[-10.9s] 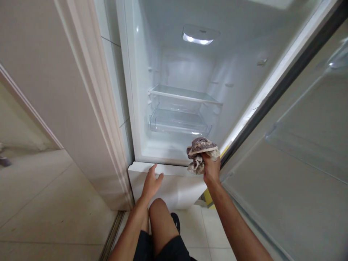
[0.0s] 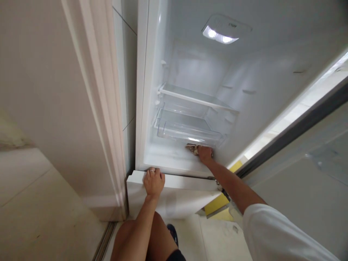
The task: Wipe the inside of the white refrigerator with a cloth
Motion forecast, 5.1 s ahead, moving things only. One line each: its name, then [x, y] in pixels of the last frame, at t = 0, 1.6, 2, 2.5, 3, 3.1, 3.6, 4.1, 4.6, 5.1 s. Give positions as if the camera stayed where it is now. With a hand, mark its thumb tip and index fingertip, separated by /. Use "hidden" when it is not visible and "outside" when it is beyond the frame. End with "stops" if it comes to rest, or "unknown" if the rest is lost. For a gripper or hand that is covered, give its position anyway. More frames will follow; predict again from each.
gray and cream patterned cloth: [196, 149] [156, 141] [157, 153] [193, 157] [203, 184] [202, 185] [204, 193] [167, 175] [193, 180] [179, 122]
left hand: [159, 172]/[159, 173] [159, 177]/[161, 177] [158, 176]/[160, 177] [157, 178]/[162, 177] [157, 186]/[162, 183] [162, 191]/[166, 183] [234, 234]/[190, 176] [175, 189]/[157, 175] [190, 196]/[187, 172] [181, 149]/[169, 114]
right hand: [195, 152]/[199, 149] [157, 146]/[157, 143] [159, 162]/[159, 158] [200, 165]/[202, 161] [209, 192]/[208, 184] [209, 194]/[208, 183] [201, 215]/[204, 176] [200, 230]/[226, 178] [205, 214]/[215, 174] [211, 190]/[206, 177]

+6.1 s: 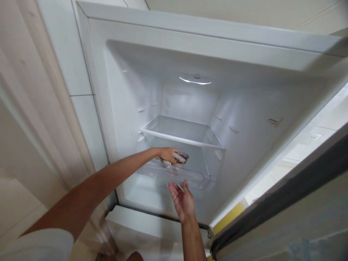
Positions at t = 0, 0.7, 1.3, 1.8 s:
gray and cream patterned cloth: [176, 158] [169, 144] [164, 134] hidden

